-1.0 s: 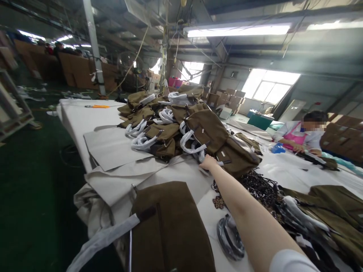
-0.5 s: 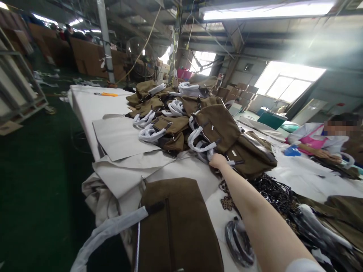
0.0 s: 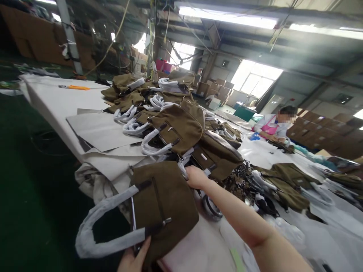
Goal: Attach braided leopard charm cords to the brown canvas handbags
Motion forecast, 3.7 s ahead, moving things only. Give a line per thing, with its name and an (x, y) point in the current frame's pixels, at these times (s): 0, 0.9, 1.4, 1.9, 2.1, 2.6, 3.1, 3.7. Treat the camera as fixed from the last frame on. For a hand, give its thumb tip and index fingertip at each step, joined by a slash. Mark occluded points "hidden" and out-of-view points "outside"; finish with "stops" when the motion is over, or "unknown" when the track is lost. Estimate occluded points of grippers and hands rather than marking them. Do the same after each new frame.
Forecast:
brown canvas handbag with wrapped handles: (163, 208) outside outside outside outside outside outside outside
left hand: (146, 235)/(145, 233) outside unknown
right hand: (186, 181)/(186, 175) outside outside outside outside outside outside outside

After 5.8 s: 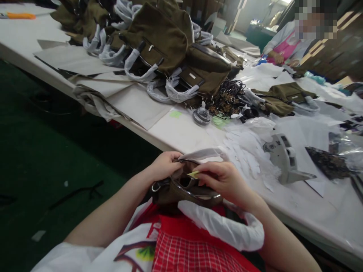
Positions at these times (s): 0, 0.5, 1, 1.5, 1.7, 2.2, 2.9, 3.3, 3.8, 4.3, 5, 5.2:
brown canvas handbag with wrapped handles: (184, 189) (179, 194) (178, 198) (177, 204) (182, 204) (184, 201) (185, 191) (187, 190) (184, 187) (186, 187) (187, 191) (188, 189)
left hand: (184, 167)/(186, 167) (188, 170)/(186, 171) (190, 175)/(187, 180) (182, 180)/(180, 166) (182, 192)/(197, 184) (185, 184)/(191, 182) (202, 159)/(200, 167) (193, 155)/(191, 163) (192, 156)/(192, 164) (191, 157)/(192, 162) (202, 165)/(203, 169) (207, 165)/(208, 169)
right hand: (199, 178)/(194, 177) (198, 183)/(195, 185) (192, 179)/(185, 178) (174, 194)/(170, 203) (181, 188)/(179, 196) (192, 184)/(195, 195) unknown

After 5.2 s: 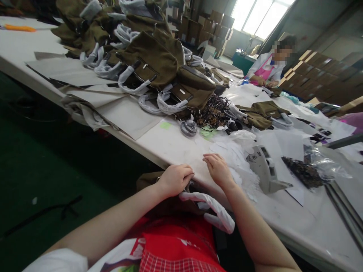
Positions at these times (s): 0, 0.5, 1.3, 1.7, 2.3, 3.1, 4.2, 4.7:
brown canvas handbag with wrapped handles: (173, 201) (182, 192) (171, 197) (168, 201) (162, 199) (167, 202) (171, 190) (166, 192)
coiled strap in clear wrap: (189, 128) (189, 128) (189, 128) (189, 128) (189, 128) (189, 128) (187, 150) (189, 155)
small white paper strip: hidden hidden hidden (189, 180) (184, 186) (183, 181) stops
left hand: (193, 175)/(194, 179) (208, 170)/(206, 173) (188, 177)/(189, 184) (184, 179)/(184, 186) (179, 177)/(181, 183) (174, 174)/(176, 178) (176, 148)/(182, 145) (176, 154)/(177, 153)
right hand: (206, 162)/(203, 161) (211, 162)/(208, 162) (222, 164)/(217, 153) (191, 178)/(191, 183) (190, 187)/(190, 195) (180, 186)/(177, 179) (191, 177)/(184, 181) (187, 175)/(184, 180)

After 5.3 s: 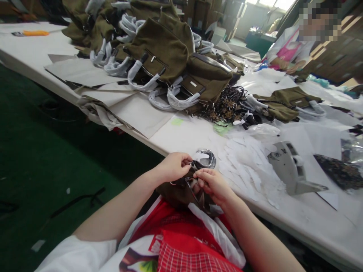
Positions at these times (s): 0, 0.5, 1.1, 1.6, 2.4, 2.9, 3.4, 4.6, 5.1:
brown canvas handbag with wrapped handles: (181, 193) (185, 200) (186, 200) (187, 196) (187, 199) (186, 199) (186, 199) (175, 192) (197, 209)
coiled strap in clear wrap: (204, 159) (207, 161) (206, 162) (204, 164) (203, 167) (203, 167) (203, 166) (195, 198) hidden
left hand: (190, 168)/(194, 165) (192, 175)/(196, 178) (199, 173)/(196, 179) (195, 162)/(196, 164) (205, 183)/(206, 188) (206, 182)/(205, 189) (202, 176)/(201, 181) (180, 213)/(176, 218) (188, 192)/(181, 201)
right hand: (196, 172)/(195, 178) (195, 177)/(193, 182) (201, 178)/(198, 182) (210, 187)/(211, 183) (209, 185)/(206, 183) (209, 184)/(204, 188) (213, 179)/(208, 181) (198, 212)/(191, 209) unknown

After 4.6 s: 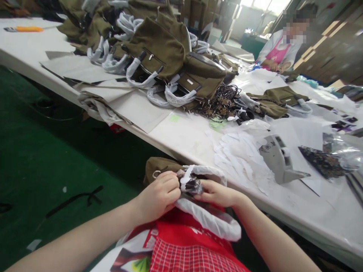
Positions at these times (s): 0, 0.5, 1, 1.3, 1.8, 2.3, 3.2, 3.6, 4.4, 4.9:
brown canvas handbag with wrapped handles: (173, 181) (194, 192) (190, 183) (187, 173) stops
braided cord with leopard charm: hidden hidden hidden hidden (207, 112) (232, 136) (204, 173) (209, 177) (217, 194) (221, 184)
left hand: (178, 197)/(175, 201) (185, 174)/(179, 182) (175, 154)/(170, 164) (170, 138)/(170, 148) (174, 147)/(168, 151) (206, 154)/(216, 168) (207, 172)/(205, 177) (209, 180)/(205, 166) (216, 173)/(212, 177) (207, 157)/(206, 160)

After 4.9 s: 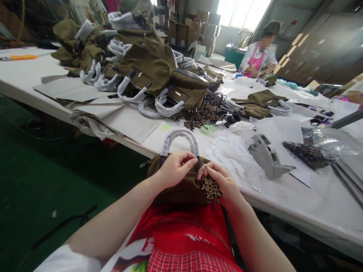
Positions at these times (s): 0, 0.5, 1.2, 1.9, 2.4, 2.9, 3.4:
braided cord with leopard charm: (209, 183) (207, 169) (204, 165) (204, 169) (206, 172) (199, 179) (198, 177)
left hand: (196, 159)/(196, 163) (204, 147)/(201, 148) (208, 156)/(203, 162) (205, 158)/(203, 165) (203, 153)/(201, 155) (192, 158)/(194, 154) (189, 176)/(190, 175)
right hand: (208, 168)/(207, 175) (206, 158)/(205, 165) (204, 163)/(201, 166) (205, 169)/(203, 173) (200, 180)/(203, 158) (202, 183)/(201, 173) (204, 175)/(205, 179)

